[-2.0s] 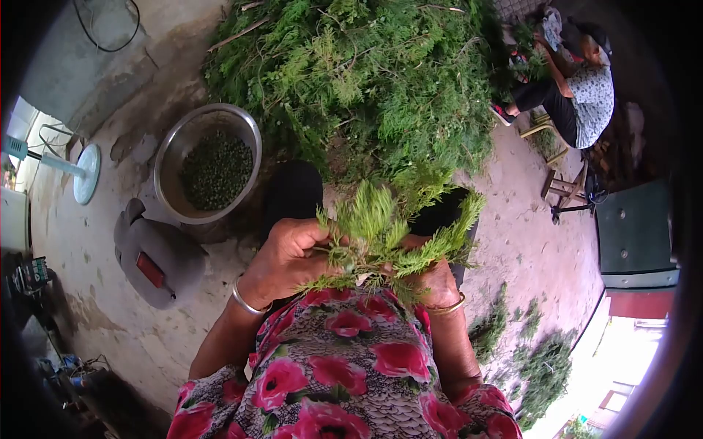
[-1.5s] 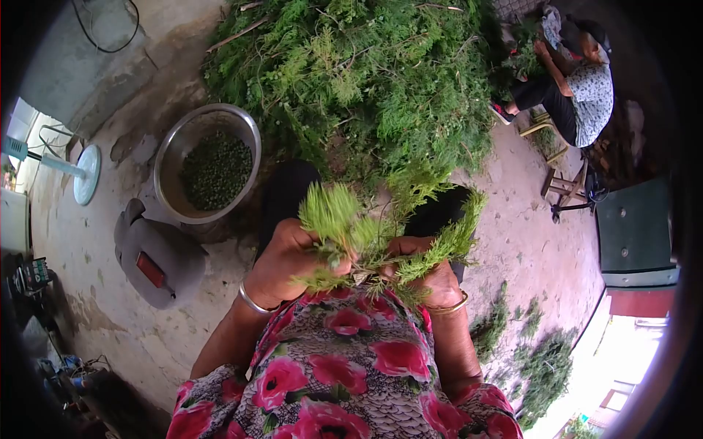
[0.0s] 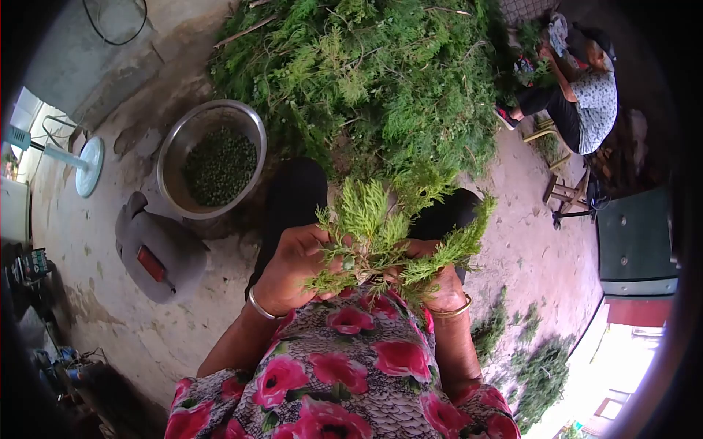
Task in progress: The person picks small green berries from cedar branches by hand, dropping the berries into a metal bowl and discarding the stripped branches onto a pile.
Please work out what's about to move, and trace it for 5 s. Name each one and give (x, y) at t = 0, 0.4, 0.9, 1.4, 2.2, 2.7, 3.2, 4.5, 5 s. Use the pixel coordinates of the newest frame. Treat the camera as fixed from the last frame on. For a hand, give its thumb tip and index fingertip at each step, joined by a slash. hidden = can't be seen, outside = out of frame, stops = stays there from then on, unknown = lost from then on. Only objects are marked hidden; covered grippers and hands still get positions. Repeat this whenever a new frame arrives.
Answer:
cedar branch with woody stem: (390, 239) (389, 237) (405, 237) (399, 230) (404, 226) (396, 227) (427, 254) (427, 222) (445, 215)
left hand: (335, 258)/(343, 247) (339, 250)/(334, 244) (314, 227)/(321, 217) (340, 235)/(335, 230) (375, 260)/(372, 235) (354, 229)/(342, 225) (317, 196)/(324, 203) (390, 262)/(403, 241) (396, 212)/(412, 207)
right hand: (385, 270)/(387, 264) (388, 268)/(395, 255) (401, 272)/(406, 253) (396, 263)/(401, 245) (391, 263)/(399, 246) (389, 265)/(399, 243) (424, 274)/(415, 251) (428, 235)/(412, 215) (448, 240)/(439, 236)

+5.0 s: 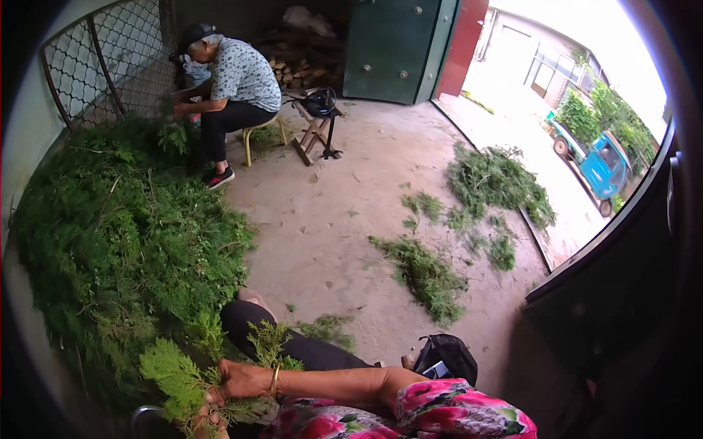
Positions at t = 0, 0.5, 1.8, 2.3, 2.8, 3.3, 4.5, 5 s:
cedar branch with woody stem: (203, 375) (208, 385) (202, 379) (178, 386) (149, 406) (139, 406) (154, 394) (164, 409)
left hand: (192, 409)/(194, 394) (205, 417)/(195, 410) unknown
right hand: (205, 399)/(221, 382) (214, 412)/(193, 394) (212, 337)/(242, 353) (164, 346)/(189, 367) (196, 384)/(191, 357) (194, 422)/(193, 412) (175, 363)/(179, 365) (169, 360)/(177, 366)

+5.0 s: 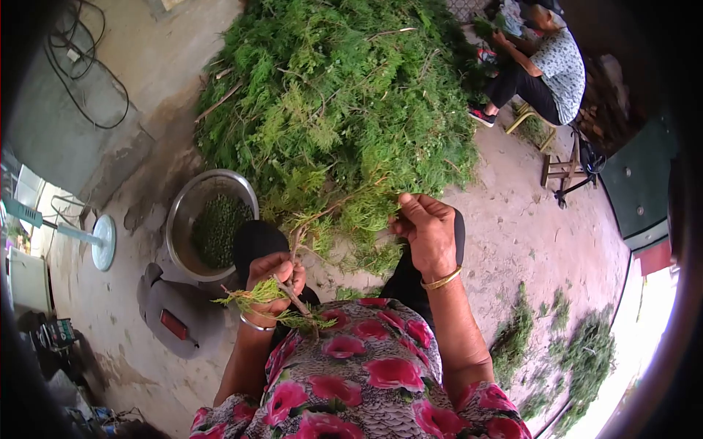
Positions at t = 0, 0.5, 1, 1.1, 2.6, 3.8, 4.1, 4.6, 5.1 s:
cedar branch with woody stem: (319, 217) (347, 266) (296, 262) (277, 248) hidden hidden hidden hidden hidden
left hand: (286, 265)/(295, 268) (318, 296)/(320, 304) (310, 293)/(311, 282) (308, 285)/(302, 271) (196, 198)/(199, 200) (384, 234)/(371, 222) (390, 245)/(386, 234) (401, 202)/(407, 191) (364, 189)/(364, 186)
right hand: (401, 197)/(396, 208) (472, 183)/(471, 194) (260, 246)/(279, 194) (273, 286)/(283, 253) (518, 212)/(504, 218) (431, 143)/(424, 151) (437, 143)/(430, 154) (432, 145)/(426, 157) (424, 148)/(418, 159)

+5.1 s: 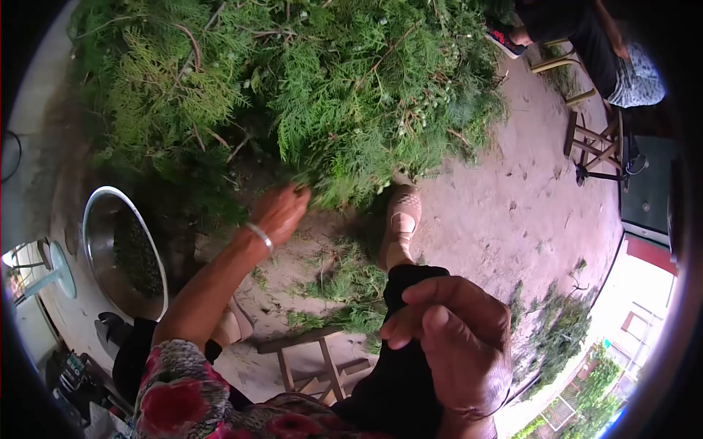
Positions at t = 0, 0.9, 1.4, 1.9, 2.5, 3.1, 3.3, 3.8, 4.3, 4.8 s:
small cedar sprig with berries: hidden (237, 217) (272, 217) (335, 273) (286, 292) (206, 308) (220, 295) (315, 172) (198, 206) (190, 231)
left hand: (295, 210)/(296, 195) (215, 243)/(209, 211) (256, 258)/(252, 241) (319, 288)/(310, 284) (243, 320)/(260, 299) (164, 313)/(154, 288) (172, 295)/(157, 260) (90, 266)/(91, 250) (148, 314)/(126, 273) (128, 259)/(125, 260)
right hand: (442, 306)/(411, 295) (314, 308)/(312, 297) (325, 290)/(333, 272) (388, 291)/(384, 270) (301, 313)/(316, 294) (217, 322)/(215, 285) (236, 304)/(251, 297) (326, 264)/(282, 270) (230, 276)/(220, 278) (243, 256)/(269, 283)

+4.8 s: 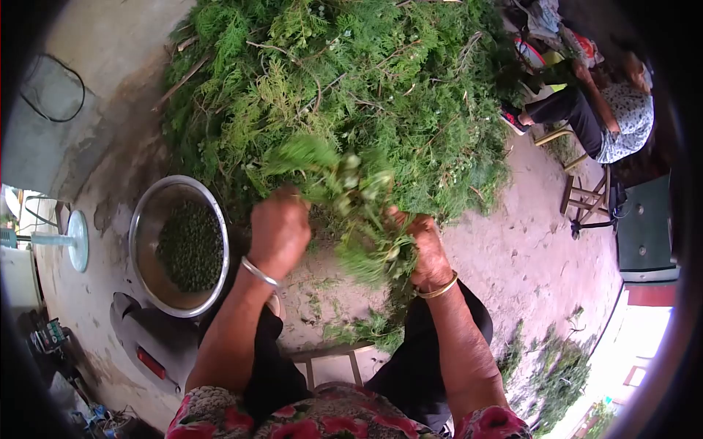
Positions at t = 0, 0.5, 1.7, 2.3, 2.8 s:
small cedar sprig with berries: (354, 198) (394, 193) (412, 203) (417, 195) (403, 204)
left hand: (303, 203)/(297, 204) (373, 230)/(372, 222) (364, 216)/(370, 232) (391, 268)/(391, 262) (395, 254)/(390, 237)
right hand: (390, 211)/(393, 234) (410, 197)/(398, 211) (411, 199)/(405, 199) (412, 197)/(403, 195) (400, 201)/(393, 202)

